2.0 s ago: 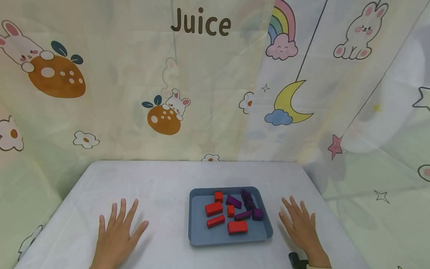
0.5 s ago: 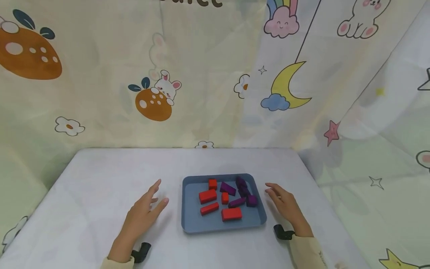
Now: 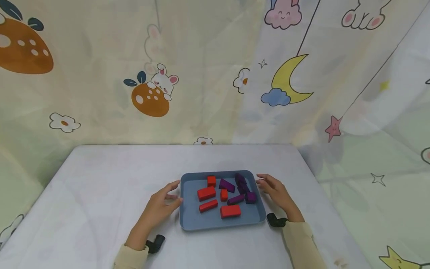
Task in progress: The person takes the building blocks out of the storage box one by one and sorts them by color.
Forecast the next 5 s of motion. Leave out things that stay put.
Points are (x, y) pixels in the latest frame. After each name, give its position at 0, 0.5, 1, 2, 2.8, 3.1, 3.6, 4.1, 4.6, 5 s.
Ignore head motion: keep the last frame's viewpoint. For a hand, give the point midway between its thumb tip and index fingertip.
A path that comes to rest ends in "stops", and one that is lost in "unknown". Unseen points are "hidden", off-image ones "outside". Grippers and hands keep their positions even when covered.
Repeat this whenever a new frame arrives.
thin red bar block: (208, 205) (208, 205) (209, 204) (192, 190) (167, 186) stops
left hand: (182, 192) (189, 190) (206, 204) (190, 194) (164, 187) (165, 188) (169, 180) (204, 195) (226, 202) (229, 210)

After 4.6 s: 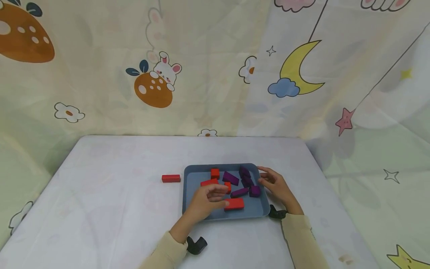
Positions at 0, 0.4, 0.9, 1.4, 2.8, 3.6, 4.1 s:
red arch block: (234, 204) (234, 204) (232, 201) (216, 188) (147, 175) (147, 181) (147, 181)
left hand: (229, 197) (232, 204) (230, 205) (213, 189) (143, 176) (143, 175) (169, 168)

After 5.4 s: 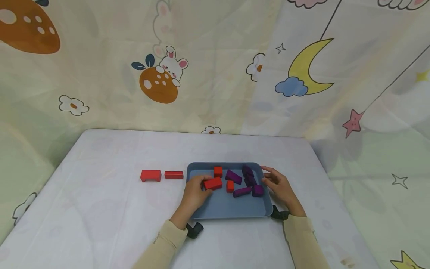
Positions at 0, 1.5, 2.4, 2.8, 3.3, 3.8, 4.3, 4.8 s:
red rectangular block: (213, 184) (142, 169) (125, 180) stops
left hand: (212, 186) (140, 170) (124, 180) (125, 174) (161, 161) (196, 160) (212, 159) (217, 171)

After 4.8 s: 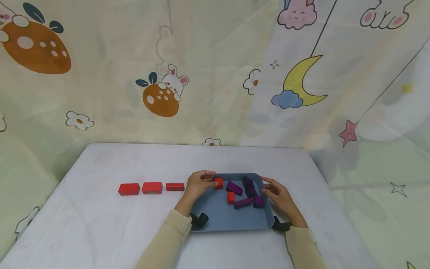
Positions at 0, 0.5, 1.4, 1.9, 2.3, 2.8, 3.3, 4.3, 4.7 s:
red cube block: (219, 183) (218, 183) (195, 175) (149, 173) (121, 176) (110, 184) (111, 189) stops
left hand: (217, 180) (219, 185) (195, 175) (149, 172) (121, 175) (108, 184) (109, 187) (150, 170) (180, 172)

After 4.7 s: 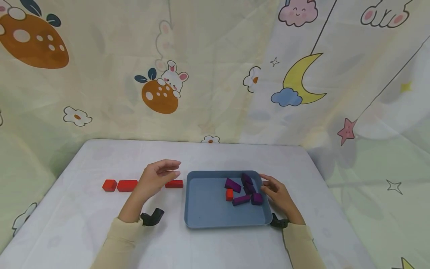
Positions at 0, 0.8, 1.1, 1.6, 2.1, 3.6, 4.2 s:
small red block: (229, 195) (229, 195) (230, 194) (230, 193) (218, 187) (95, 182) (95, 186)
left hand: (179, 169) (229, 181) (233, 191) (234, 195) (221, 188) (96, 181) (94, 180)

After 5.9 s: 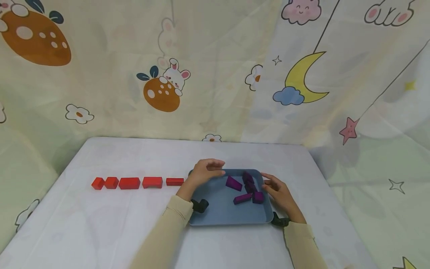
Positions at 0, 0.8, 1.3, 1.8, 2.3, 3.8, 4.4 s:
purple trapezoid block: (234, 184) (231, 184) (210, 181) (176, 188) (173, 198) stops
left hand: (225, 169) (230, 184) (208, 180) (174, 188) (171, 199) (239, 197) (242, 202)

